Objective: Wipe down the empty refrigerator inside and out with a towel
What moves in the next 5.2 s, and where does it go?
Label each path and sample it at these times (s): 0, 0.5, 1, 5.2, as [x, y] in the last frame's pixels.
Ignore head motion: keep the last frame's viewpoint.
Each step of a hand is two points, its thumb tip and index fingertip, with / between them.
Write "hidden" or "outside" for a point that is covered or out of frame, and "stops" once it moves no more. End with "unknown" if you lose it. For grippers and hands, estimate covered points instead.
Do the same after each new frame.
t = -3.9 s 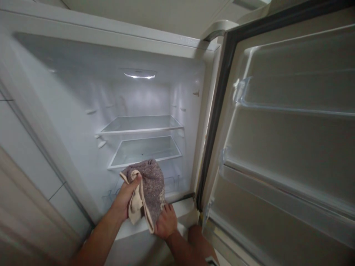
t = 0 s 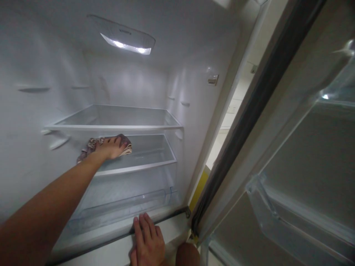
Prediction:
brown and cream towel: [105, 148] [123, 140] [150, 140] [142, 140]
left hand: [127, 142]/[121, 139] [140, 136]/[134, 134] [168, 143]/[165, 137] outside/[112, 246]
right hand: [132, 250]/[135, 219] [128, 245]/[135, 219] [129, 244]/[135, 220] [128, 139]/[132, 137]

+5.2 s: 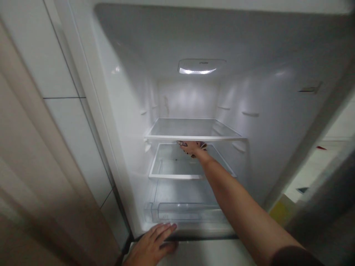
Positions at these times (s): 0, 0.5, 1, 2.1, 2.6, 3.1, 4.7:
brown and cream towel: [192, 148] [168, 153] [195, 154] [173, 161] [172, 153] [171, 146] [176, 142]
left hand: [165, 258]/[178, 244] outside/[176, 243] outside/[177, 243] outside/[178, 244] [164, 254]/[178, 244] [165, 251]/[177, 242] [168, 249]/[176, 241]
right hand: [181, 146]/[182, 145] [157, 157]/[156, 152] [183, 158]/[182, 152] [164, 178]/[162, 162] unknown

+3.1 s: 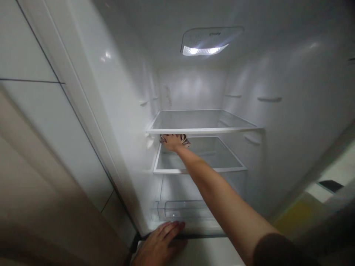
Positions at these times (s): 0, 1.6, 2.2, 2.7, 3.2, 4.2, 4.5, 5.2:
brown and cream towel: [175, 141] [181, 136] [197, 130] [192, 124] [186, 132] [173, 153] [173, 144] [126, 111]
left hand: [175, 249]/[186, 241] [178, 248]/[186, 240] [179, 247]/[182, 230] [179, 248]/[184, 233] [177, 247]/[185, 233] outside/[186, 242] outside/[187, 242] [171, 264]/[185, 240]
right hand: [163, 142]/[164, 137] [172, 138]/[172, 133] [191, 127]/[195, 121] [187, 122]/[193, 116] unknown

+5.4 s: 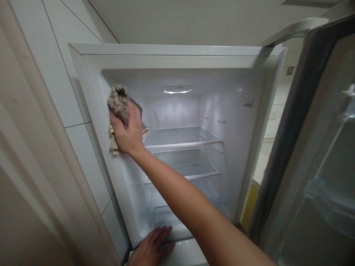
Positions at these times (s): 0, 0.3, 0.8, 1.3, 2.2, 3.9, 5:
brown and cream towel: [123, 115] [142, 199] [179, 144] [179, 131] [200, 132] [171, 131] [192, 156]
left hand: [162, 253]/[173, 244] outside/[173, 244] outside/[174, 245] [167, 252]/[174, 244] [165, 256]/[175, 245] [167, 251]/[175, 244] [164, 248]/[176, 244]
right hand: [110, 114]/[120, 95] [143, 200]/[138, 183] [157, 143]/[162, 137] [165, 131]/[169, 130] [185, 134]/[188, 129] [160, 133]/[161, 131] [179, 154]/[180, 151]

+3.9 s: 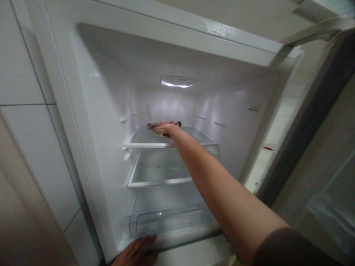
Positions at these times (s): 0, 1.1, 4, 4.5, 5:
brown and cream towel: [164, 128] [183, 157] hidden hidden [168, 140]
left hand: [147, 263]/[158, 255] [144, 261]/[158, 256] outside/[159, 260] [144, 265]/[159, 255] outside/[155, 258]
right hand: [152, 129]/[153, 127] [170, 154]/[171, 150] unknown

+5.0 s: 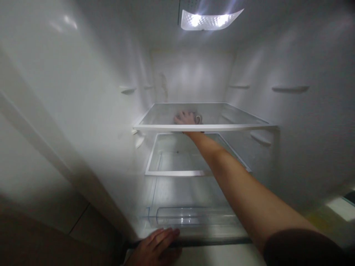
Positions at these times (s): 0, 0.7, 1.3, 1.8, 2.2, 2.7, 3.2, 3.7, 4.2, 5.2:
brown and cream towel: [189, 121] [202, 126] [181, 138] [198, 138] [174, 139] [176, 140] [172, 139] [202, 155] [209, 156] [223, 159]
left hand: [169, 255]/[179, 248] [167, 253]/[182, 251] outside/[181, 250] [165, 258]/[182, 251] outside/[181, 249] [167, 259]/[182, 250] outside/[180, 248] outside/[183, 253] outside/[181, 251] outside/[183, 255]
right hand: [179, 121]/[175, 120] [191, 132]/[185, 128] [167, 137]/[171, 133] [183, 133]/[186, 132] [163, 138]/[163, 134] [162, 138]/[163, 136] [160, 138]/[160, 136] [184, 157]/[184, 152] unknown

